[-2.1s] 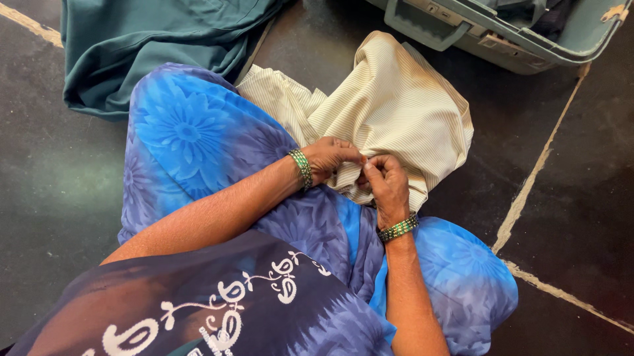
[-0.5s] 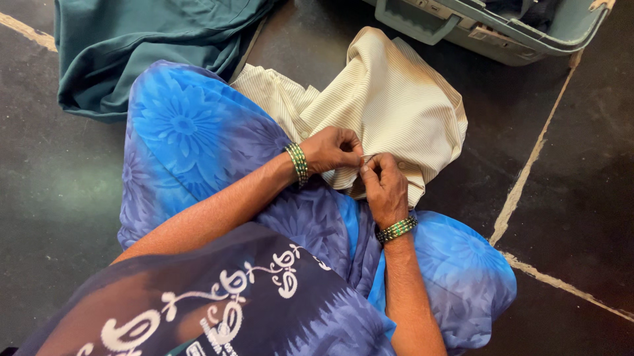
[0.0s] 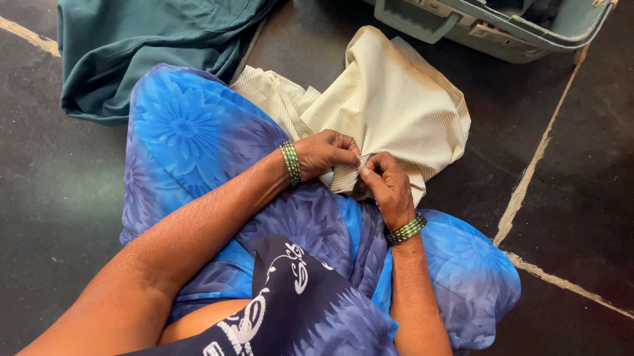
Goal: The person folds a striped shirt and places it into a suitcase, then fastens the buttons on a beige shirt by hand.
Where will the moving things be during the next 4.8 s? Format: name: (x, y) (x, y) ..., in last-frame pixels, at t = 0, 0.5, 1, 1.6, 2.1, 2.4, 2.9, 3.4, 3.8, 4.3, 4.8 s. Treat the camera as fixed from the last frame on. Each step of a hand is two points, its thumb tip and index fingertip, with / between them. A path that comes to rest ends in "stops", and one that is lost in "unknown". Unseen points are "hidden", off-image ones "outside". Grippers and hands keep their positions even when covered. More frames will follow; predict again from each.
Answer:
left hand: (357, 163)/(355, 161) (360, 169)/(360, 163) (356, 168)/(357, 161) (350, 158)/(351, 150) (346, 157)/(345, 146) (347, 158)/(345, 147) (346, 158)/(345, 148) (348, 156)/(347, 147) (345, 138)/(348, 131) (383, 164)/(387, 153) (389, 157)/(401, 142)
right hand: (365, 169)/(367, 170) (370, 169)/(371, 171) (367, 166)/(364, 168) (370, 160)/(360, 158) (373, 156)/(364, 154) (372, 157)/(363, 154) (371, 158)/(364, 154) (376, 157)/(368, 153) (426, 161)/(422, 154) (413, 177)/(413, 161) (416, 178)/(417, 163)

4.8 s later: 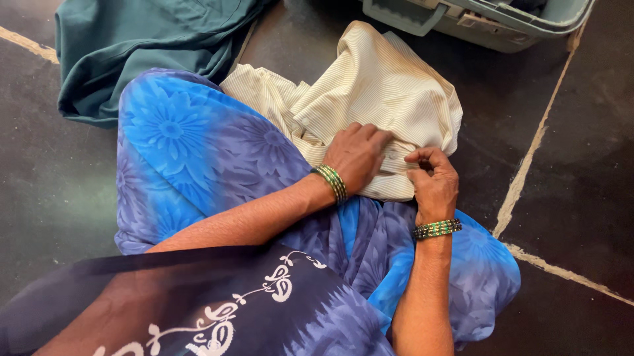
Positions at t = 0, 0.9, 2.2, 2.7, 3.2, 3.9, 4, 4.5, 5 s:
left hand: (381, 153)/(391, 137) (393, 162)/(391, 161) (391, 163)/(389, 164) (389, 172)/(386, 163) (386, 170)/(376, 168) (382, 178)/(372, 180) (382, 180)/(372, 180) (382, 177)/(381, 165) (384, 178)/(383, 167)
right hand: (409, 172)/(410, 157) (409, 170)/(409, 164) (395, 170)/(400, 165) (393, 175)/(397, 170) (394, 172)/(398, 168) (386, 182)/(389, 176) (386, 182)/(388, 177) (392, 179)/(390, 173) (404, 181)/(408, 164)

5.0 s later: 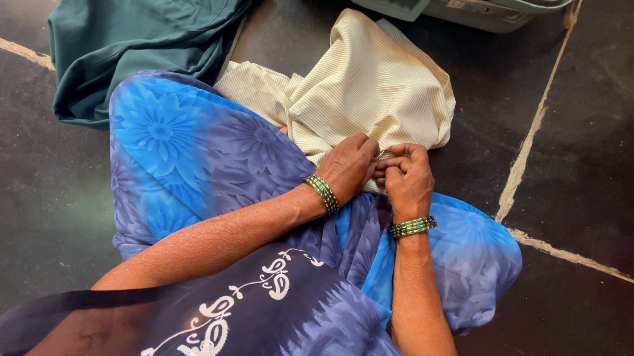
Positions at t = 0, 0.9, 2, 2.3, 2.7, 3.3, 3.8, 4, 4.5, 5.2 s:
beige striped shirt: (365, 97) (364, 97) (369, 101) (367, 101) (364, 114) (400, 128) (375, 113) stops
left hand: (373, 165)/(371, 153) (377, 163)/(375, 153) (375, 152)/(371, 146) (376, 152)/(370, 146) (380, 212)/(383, 202) (355, 206)/(354, 197) (342, 166)/(338, 162) (340, 168)/(338, 164) (342, 172)/(337, 171) (341, 174)/(338, 172)
right hand: (393, 166)/(396, 149) (389, 166)/(394, 146) (419, 152)/(426, 145) (433, 154)/(452, 138) (435, 139)/(414, 131) (464, 82)/(485, 37) (344, 175)/(343, 172) (344, 174)/(349, 170) (351, 173)/(351, 173) (344, 178)/(346, 182)

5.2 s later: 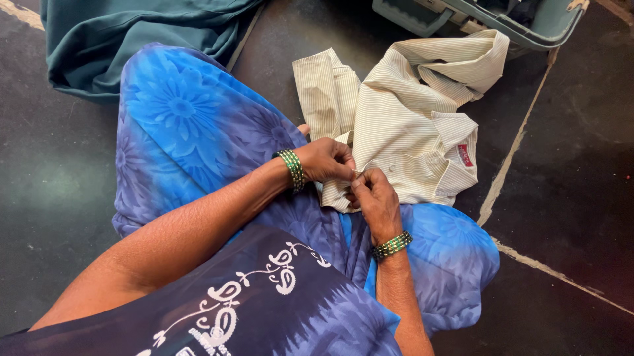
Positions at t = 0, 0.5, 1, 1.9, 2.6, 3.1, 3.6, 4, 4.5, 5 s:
left hand: (353, 177)/(349, 174) (352, 181)/(346, 175) (355, 179)/(352, 170) (361, 174)/(357, 164) (351, 179)/(350, 168) (351, 176)/(350, 168) (348, 170)/(348, 165) (349, 171)/(348, 164) (348, 172)/(347, 165) (348, 150)/(348, 151)
right hand: (356, 181)/(357, 185) (353, 184)/(357, 186) (355, 182)/(359, 186) (366, 180)/(358, 177) (366, 183)/(362, 169) (364, 177)/(360, 171) (365, 176)/(361, 168) (366, 175)/(361, 168) (365, 176)/(361, 169) (403, 167)/(406, 158)

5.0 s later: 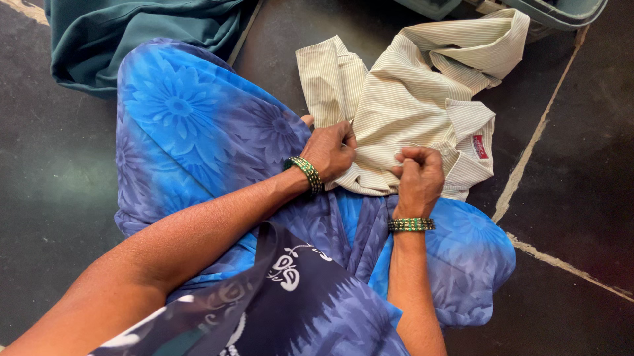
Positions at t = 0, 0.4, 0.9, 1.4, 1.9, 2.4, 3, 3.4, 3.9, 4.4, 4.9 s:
left hand: (349, 145)/(350, 146) (361, 142)/(356, 145) (391, 154)/(391, 152) (383, 156)/(379, 149) (383, 152)/(381, 148) (388, 153)/(385, 154) (393, 157)/(387, 157) (393, 156)/(388, 157) (391, 158)/(383, 158) (393, 154)/(385, 150) (389, 157)/(387, 149)
right hand: (406, 160)/(408, 151) (377, 174)/(369, 172) (418, 172)/(426, 165) (415, 165)/(419, 158) (400, 165)/(399, 158) (395, 161)/(398, 155) (397, 157)/(400, 156) (397, 158)/(403, 156) (394, 161)/(401, 157) (400, 160)/(401, 156) (395, 161)/(397, 162)

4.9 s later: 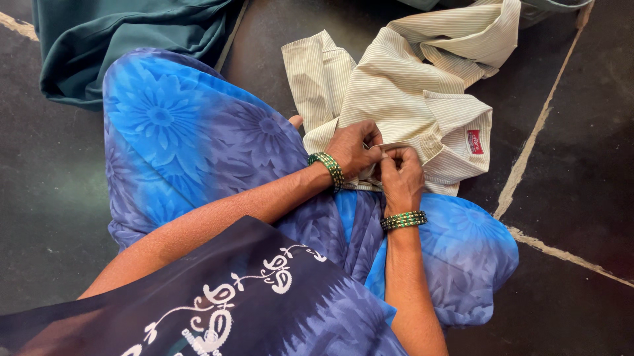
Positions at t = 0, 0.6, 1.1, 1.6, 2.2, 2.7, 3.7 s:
beige striped shirt: (395, 100) (396, 100) (392, 99) (387, 99) (389, 102) (389, 105) (381, 104)
left hand: (378, 151)/(376, 144) (377, 155)/(377, 144) (387, 163)/(384, 165) (385, 194)/(381, 187) (366, 142)/(355, 117) (350, 137)/(345, 85) (344, 85)/(342, 81)
right hand: (385, 155)/(387, 156) (384, 157)/(380, 155) (394, 154)/(391, 151) (386, 156)/(385, 144) (417, 158)/(419, 133) (423, 156)/(420, 134) (412, 163)/(414, 145)

